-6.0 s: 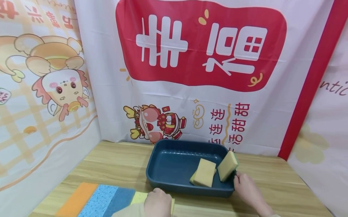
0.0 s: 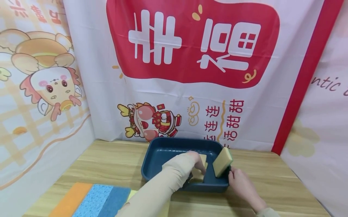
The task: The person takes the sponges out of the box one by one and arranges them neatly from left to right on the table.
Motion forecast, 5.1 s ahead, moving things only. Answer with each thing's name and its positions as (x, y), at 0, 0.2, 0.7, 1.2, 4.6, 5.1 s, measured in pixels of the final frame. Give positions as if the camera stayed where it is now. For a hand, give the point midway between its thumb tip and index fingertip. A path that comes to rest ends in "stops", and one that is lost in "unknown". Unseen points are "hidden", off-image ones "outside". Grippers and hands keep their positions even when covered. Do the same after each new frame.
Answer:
beige sponge: (200, 166) (199, 159) (197, 158) (199, 166) hidden (180, 207)

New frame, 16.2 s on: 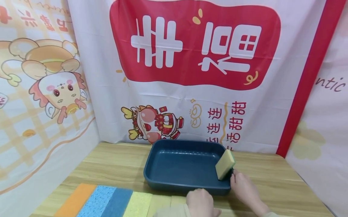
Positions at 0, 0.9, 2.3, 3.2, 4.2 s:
left hand: (208, 207) (214, 160) (219, 163) (217, 170) (214, 170)

